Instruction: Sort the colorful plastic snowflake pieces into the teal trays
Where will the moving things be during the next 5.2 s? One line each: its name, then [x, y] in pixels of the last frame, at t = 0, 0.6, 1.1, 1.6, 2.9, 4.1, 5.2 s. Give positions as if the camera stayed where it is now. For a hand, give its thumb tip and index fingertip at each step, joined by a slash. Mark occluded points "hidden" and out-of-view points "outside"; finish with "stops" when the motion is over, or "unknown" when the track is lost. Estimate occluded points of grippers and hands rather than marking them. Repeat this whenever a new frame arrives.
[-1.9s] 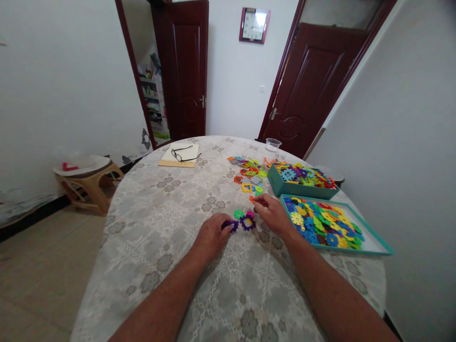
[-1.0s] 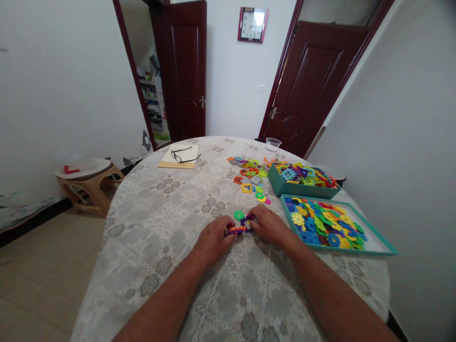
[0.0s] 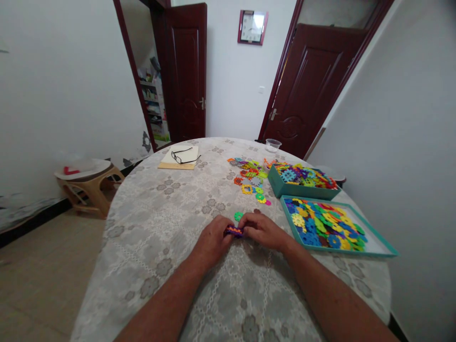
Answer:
stack of purple gear pieces: [234, 232] [233, 232] [235, 229] [233, 229] [304, 174] [301, 176] hidden
yellow-orange square piece: [247, 189] [245, 193] [241, 215] [234, 223] hidden hidden hidden
left hand: [230, 235]/[234, 231] [231, 234]/[234, 233] [230, 234]/[235, 222] [229, 234]/[234, 221] [229, 234]/[232, 225] [230, 235]/[234, 229] [231, 237]/[235, 230]
right hand: [246, 228]/[240, 228] [245, 197]/[247, 195] [246, 217]/[245, 221] [239, 220]/[237, 224] [306, 176]/[305, 171] [306, 183]/[306, 171] [247, 189]/[251, 183]

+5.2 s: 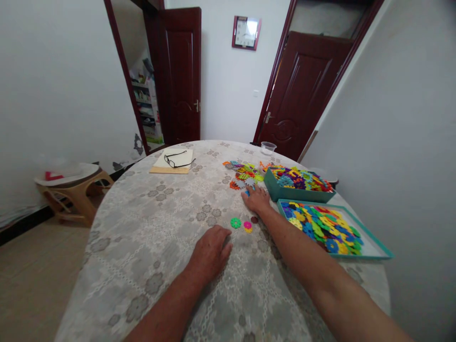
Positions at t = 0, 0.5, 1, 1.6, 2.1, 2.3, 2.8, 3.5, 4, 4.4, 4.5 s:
green snowflake disc: [236, 223] [236, 223] [236, 238] [258, 260] [252, 238] [252, 237] [239, 238] [236, 243] [240, 253] stops
pink snowflake disc: [247, 225] [247, 225] [247, 225] [247, 225] [247, 225] [247, 225] [247, 225] [246, 254] hidden hidden hidden
left hand: [228, 246]/[232, 237] [231, 250]/[236, 234] [237, 257]/[242, 245] [244, 258]/[244, 243] [240, 251]/[240, 242] [238, 247]/[238, 241] [231, 238]/[233, 235] [230, 245]/[236, 242] [236, 255]/[242, 251] [238, 257]/[240, 256] [237, 257]/[240, 255]
right hand: [244, 194]/[248, 187] [241, 215]/[240, 208] [238, 242]/[231, 233] [263, 250]/[260, 243] [252, 240]/[251, 240] [257, 234]/[251, 233] [247, 244]/[246, 245] [250, 255]/[253, 250] [248, 255]/[248, 257] [247, 251]/[246, 249] [245, 251]/[245, 247]

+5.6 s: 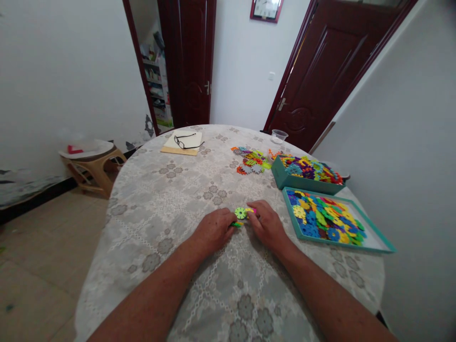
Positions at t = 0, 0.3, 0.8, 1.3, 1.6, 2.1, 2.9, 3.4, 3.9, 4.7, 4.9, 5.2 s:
yellow snowflake disc: [248, 211] [248, 211] [248, 211] [248, 211] [248, 211] [250, 212] [242, 223] stops
right hand: [249, 214]/[245, 208] [244, 217]/[243, 209] [244, 225]/[243, 226] [246, 227]/[243, 228] [248, 226]/[240, 221] [250, 216]/[252, 213] [256, 217]/[250, 208] [255, 216]/[259, 215] [255, 220]/[255, 220] [249, 218]/[248, 215] [249, 219]/[247, 217] [250, 224]/[243, 222]

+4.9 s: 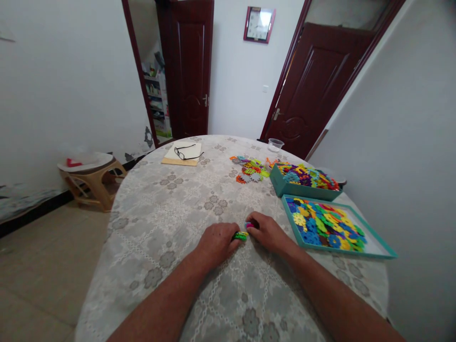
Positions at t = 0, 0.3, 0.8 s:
right hand: [251, 228]/[248, 227] [252, 233]/[245, 232] [242, 241]/[238, 234]

